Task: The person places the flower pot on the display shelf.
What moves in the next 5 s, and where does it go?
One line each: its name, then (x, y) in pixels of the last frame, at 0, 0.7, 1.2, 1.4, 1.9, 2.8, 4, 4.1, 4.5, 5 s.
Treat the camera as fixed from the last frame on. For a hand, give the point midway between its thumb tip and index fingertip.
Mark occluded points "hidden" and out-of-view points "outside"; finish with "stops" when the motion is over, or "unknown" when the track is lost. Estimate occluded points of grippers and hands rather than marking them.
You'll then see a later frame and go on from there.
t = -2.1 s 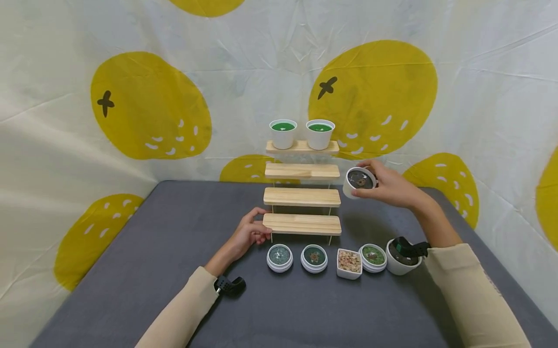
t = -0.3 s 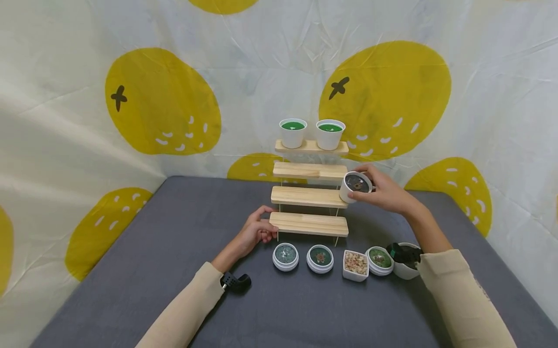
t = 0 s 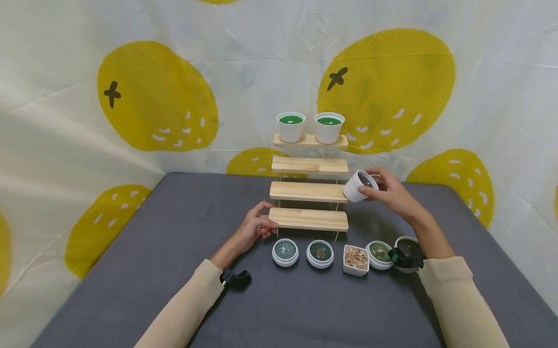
white round pot with brown filling: (359, 187) (350, 174) (325, 145) (312, 146) (297, 155) stops
right hand: (369, 181) (357, 168) (329, 141) (315, 141) (303, 151) (320, 160) (406, 231) (409, 233) (413, 248) (412, 255)

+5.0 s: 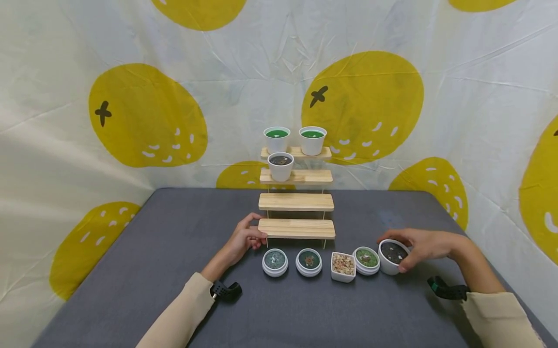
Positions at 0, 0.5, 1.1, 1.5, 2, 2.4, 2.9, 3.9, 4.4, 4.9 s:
white round pot with black filling: (393, 257) (392, 252) (390, 251) (388, 239) (386, 225) (381, 226) (380, 225) (371, 213) (358, 207) (357, 210)
right hand: (395, 256) (393, 251) (395, 251) (394, 240) (390, 228) (386, 226) (384, 225) (374, 214) (362, 207) (361, 211)

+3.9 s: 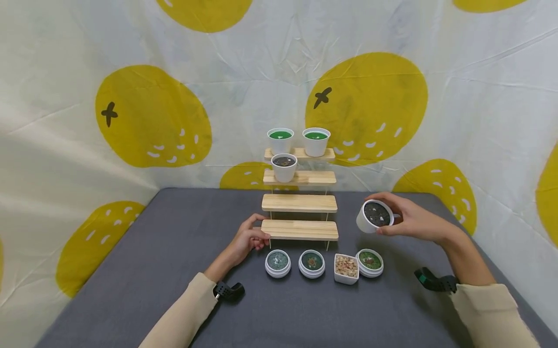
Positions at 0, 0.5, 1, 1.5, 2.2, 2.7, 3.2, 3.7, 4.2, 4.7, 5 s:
white round pot with black filling: (374, 217) (361, 209) (361, 213) (357, 217) (345, 226) (344, 225) (350, 220) (339, 225) (339, 225) (340, 223) (342, 218)
right hand: (378, 216) (365, 209) (365, 214) (359, 218) (346, 227) (347, 225) (352, 221) (340, 226) (340, 225) (340, 224) (344, 217)

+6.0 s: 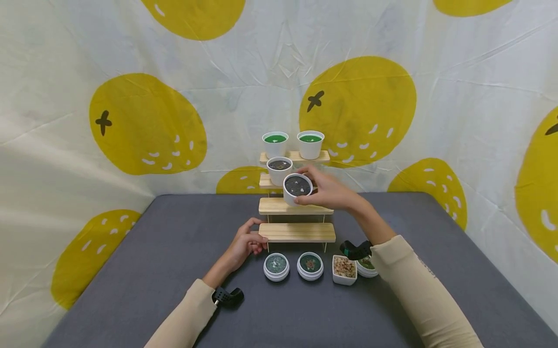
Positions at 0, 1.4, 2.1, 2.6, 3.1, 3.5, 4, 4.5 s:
white round pot with black filling: (297, 189) (318, 169) (315, 169) stops
right hand: (300, 187) (323, 164) (320, 167) (320, 167) (340, 188) (360, 232) (367, 249) (367, 258)

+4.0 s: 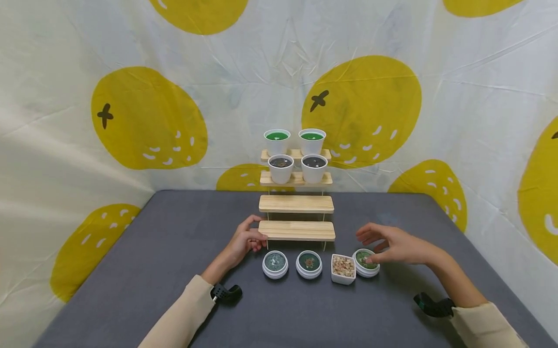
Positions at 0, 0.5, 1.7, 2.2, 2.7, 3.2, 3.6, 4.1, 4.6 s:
small white round pot with olive green filling: (366, 263) (366, 262) (366, 261) (365, 260) (363, 258) (361, 255) (360, 254) stops
right hand: (367, 249) (366, 258) (366, 262) (365, 261) (363, 259) (362, 256) (361, 255) stops

